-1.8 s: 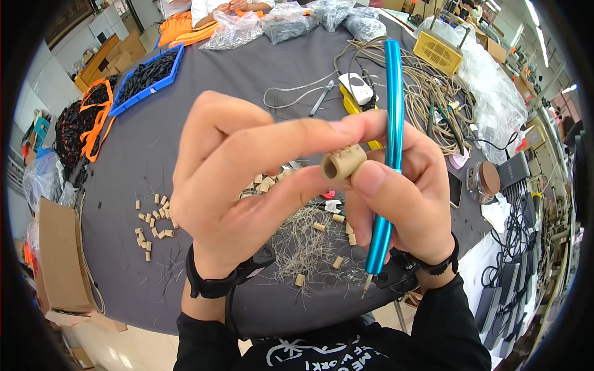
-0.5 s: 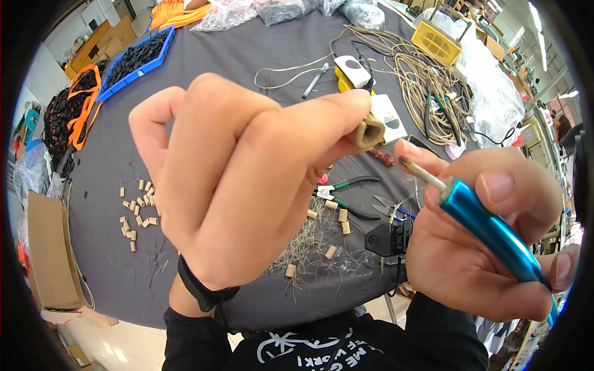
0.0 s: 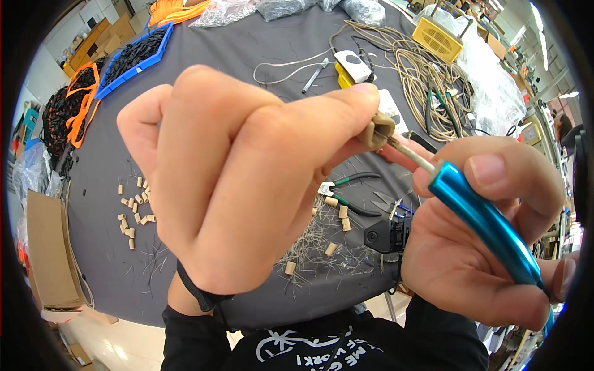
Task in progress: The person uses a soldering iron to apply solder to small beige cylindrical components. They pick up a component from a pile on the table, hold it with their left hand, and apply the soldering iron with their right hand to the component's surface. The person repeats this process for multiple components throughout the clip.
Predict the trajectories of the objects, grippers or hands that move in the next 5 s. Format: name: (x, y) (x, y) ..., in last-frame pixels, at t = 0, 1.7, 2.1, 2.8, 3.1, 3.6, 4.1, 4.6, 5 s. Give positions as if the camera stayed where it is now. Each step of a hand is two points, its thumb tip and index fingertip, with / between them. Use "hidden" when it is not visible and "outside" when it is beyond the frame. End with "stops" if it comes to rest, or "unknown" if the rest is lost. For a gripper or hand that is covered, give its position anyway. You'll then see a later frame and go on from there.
blue soldering iron: (484, 221) (508, 260) (524, 221) (528, 204) (521, 201) (517, 199) (512, 201) (511, 198) (517, 196)
small beige stitched tube: (376, 131) (339, 94) (330, 77) (369, 124) (378, 135) (379, 129) (377, 127) (376, 125) (384, 124)
left hand: (340, 117)/(336, 82) (341, 107)/(324, 66) (321, 83)/(349, 54) (365, 111)/(370, 67) (385, 122)/(372, 73) (384, 147)/(369, 91) (342, 143)/(346, 87) (392, 141)/(367, 68) (400, 121)/(380, 73)

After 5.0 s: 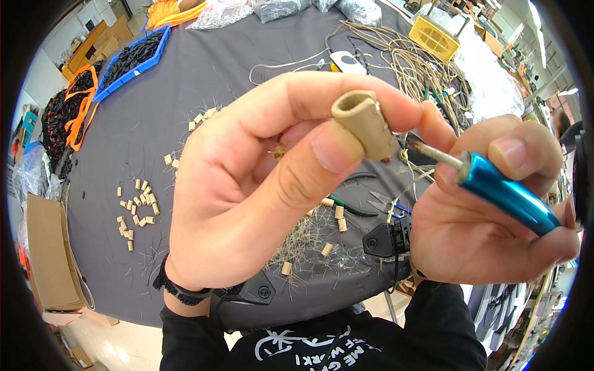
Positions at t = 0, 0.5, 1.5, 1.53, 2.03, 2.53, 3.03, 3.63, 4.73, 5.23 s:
blue soldering iron: (506, 194) (531, 139) (482, 119) (479, 118) (456, 95) (440, 76) (450, 83) (432, 74) (469, 132) (481, 160)
small beige stitched tube: (365, 124) (161, 265) (174, 246) (174, 246) (177, 241) (113, 198) hidden hidden hidden hidden
small beige stitched tube: (286, 268) (286, 268) (286, 268) (286, 268) (286, 268) (286, 268) (285, 268) (284, 268) (257, 147) (310, 203)
left hand: (363, 122)/(357, 74) (160, 152)/(150, 144) (185, 242)/(174, 240) (186, 240)/(175, 237) (182, 249)/(166, 247) (142, 209)/(133, 210) (321, 265)/(310, 250) (291, 278)/(286, 252) (255, 170)/(235, 121) (306, 216)/(291, 175)
right hand: (566, 259)/(539, 151) (570, 153)/(537, 92) (511, 81)/(474, 55) (510, 78)/(472, 53) (476, 57)/(443, 43) (445, 46)/(419, 47) (460, 48)/(432, 48) (448, 23)/(425, 32) (502, 80)/(456, 57) (539, 143)/(498, 84)

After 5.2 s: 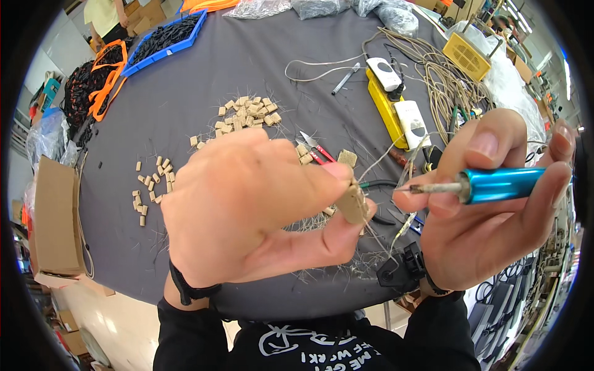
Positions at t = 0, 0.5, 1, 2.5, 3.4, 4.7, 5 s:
blue soldering iron: (509, 184) (515, 201) (521, 210) (493, 239) (484, 236) (482, 238) (488, 238)
small beige stitched tube: (353, 202) (319, 189) (330, 167) (350, 185) (353, 182) stops
left hand: (342, 214)/(351, 171) (338, 225)/(296, 135) (349, 211)/(305, 106) (354, 211)/(345, 156) (338, 206)/(322, 166) (331, 204)/(314, 173) (333, 205)/(316, 174)
right hand: (560, 176)/(531, 115) (567, 190)/(542, 105) (566, 216)/(563, 136) (547, 239)/(487, 156) (549, 251)/(480, 158) (527, 248)/(494, 155) (515, 278)/(558, 270)

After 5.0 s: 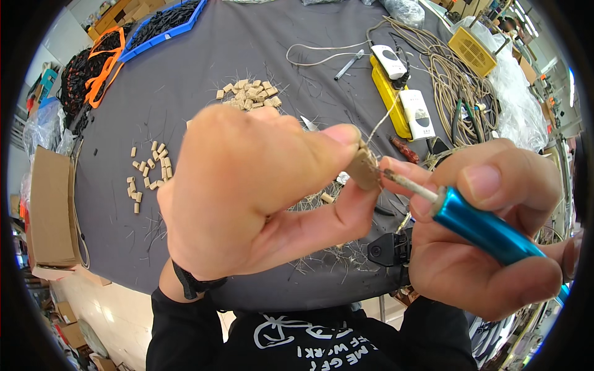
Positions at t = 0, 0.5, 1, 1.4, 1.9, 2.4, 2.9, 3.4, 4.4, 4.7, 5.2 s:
blue soldering iron: (497, 236) (494, 234) (491, 233) (490, 232) (515, 182) (363, 124) (531, 163) (519, 181) (502, 236) (503, 231) (526, 218)
small beige stitched tube: (363, 166) (362, 165) (362, 164) (359, 163) (331, 142) (296, 119) (299, 109) (345, 157) (354, 172) (355, 171) (351, 146)
right hand: (523, 279)/(562, 274) (475, 191)/(520, 268) (464, 196)/(542, 269) (547, 256)/(493, 165) (547, 121)/(470, 89) (322, 214)/(334, 176) (484, 165)/(478, 145) (567, 209)/(556, 146) (550, 298)/(527, 178) (547, 246)/(499, 156) (569, 228)/(533, 171)

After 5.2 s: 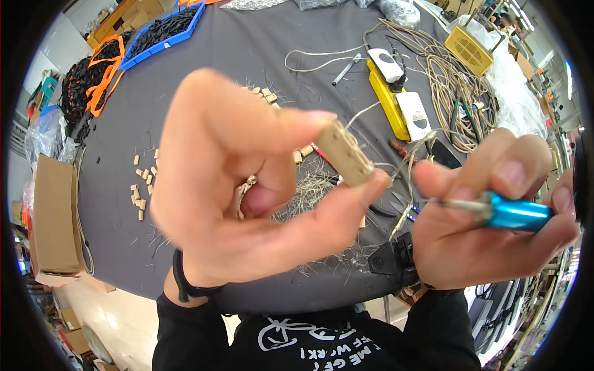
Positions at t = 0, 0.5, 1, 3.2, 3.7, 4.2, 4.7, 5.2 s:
blue soldering iron: (520, 214) (530, 230) (524, 242) (526, 200) (466, 136) (536, 199) (518, 236) (513, 234)
small beige stitched tube: (344, 153) (387, 188) (386, 196) (344, 132) (329, 129) (357, 150) (381, 183) (383, 184)
left hand: (378, 238)/(308, 116) (373, 230)/(360, 153) (374, 243)/(355, 148) (335, 174)/(338, 103) (325, 171)/(315, 88) (352, 198)/(337, 104) (372, 244)/(330, 137) (383, 250)/(327, 132)

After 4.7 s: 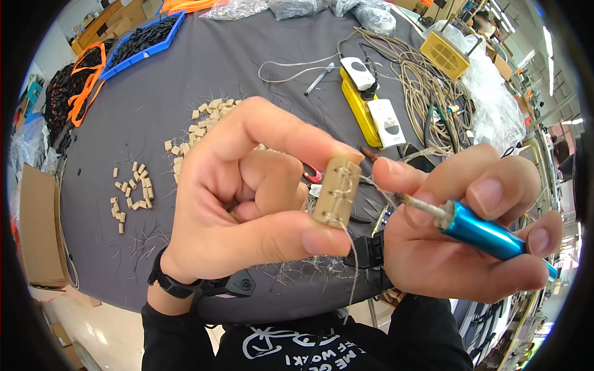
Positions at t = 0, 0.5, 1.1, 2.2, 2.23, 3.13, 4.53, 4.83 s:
blue soldering iron: (490, 238) (484, 236) (482, 241) (486, 232) (487, 232) (483, 233) (483, 254) (484, 254)
small beige stitched tube: (337, 193) (337, 195) (341, 197) (341, 200) (342, 200) (341, 199) (347, 211) (349, 211)
left hand: (327, 253)/(289, 150) (333, 259)/(286, 145) (365, 264)/(311, 146) (350, 258)/(298, 139) (350, 256)/(298, 139) (333, 271)/(292, 144) (339, 237)/(306, 168) (339, 240)/(313, 167)
right hand: (531, 294)/(551, 230) (526, 296)/(553, 231) (524, 309)/(547, 242) (459, 227)/(555, 214) (452, 219)/(554, 214) (531, 285)/(538, 210) (534, 285)/(529, 197) (532, 298)/(523, 216)

